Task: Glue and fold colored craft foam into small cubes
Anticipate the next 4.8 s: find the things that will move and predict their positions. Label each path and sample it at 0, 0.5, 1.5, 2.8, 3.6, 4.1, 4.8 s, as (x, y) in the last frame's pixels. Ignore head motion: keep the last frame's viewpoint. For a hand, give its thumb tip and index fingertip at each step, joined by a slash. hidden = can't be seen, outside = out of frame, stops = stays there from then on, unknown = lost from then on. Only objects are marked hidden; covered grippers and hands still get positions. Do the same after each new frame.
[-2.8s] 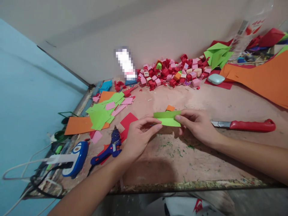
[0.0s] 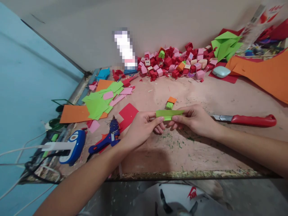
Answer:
light green folded craft strip: (170, 115) (173, 119) (167, 114) (168, 118) stops
left hand: (167, 117)/(165, 127) (169, 122)/(171, 126) (165, 118)/(162, 111) (163, 114)/(165, 114) (166, 117)/(166, 114) (164, 115)/(164, 114) (138, 37)/(111, 21)
right hand: (169, 119)/(168, 123) (167, 125)/(168, 127) (170, 120)/(168, 120) (171, 119)/(163, 115) (170, 119)/(168, 124) (169, 118)/(170, 124) (169, 119)/(170, 124)

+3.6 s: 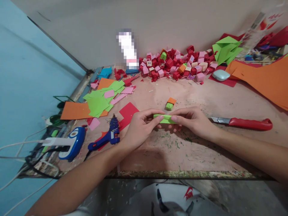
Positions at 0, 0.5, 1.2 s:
left hand: (165, 117)/(166, 115) (164, 115)/(164, 114) (142, 38)/(116, 22)

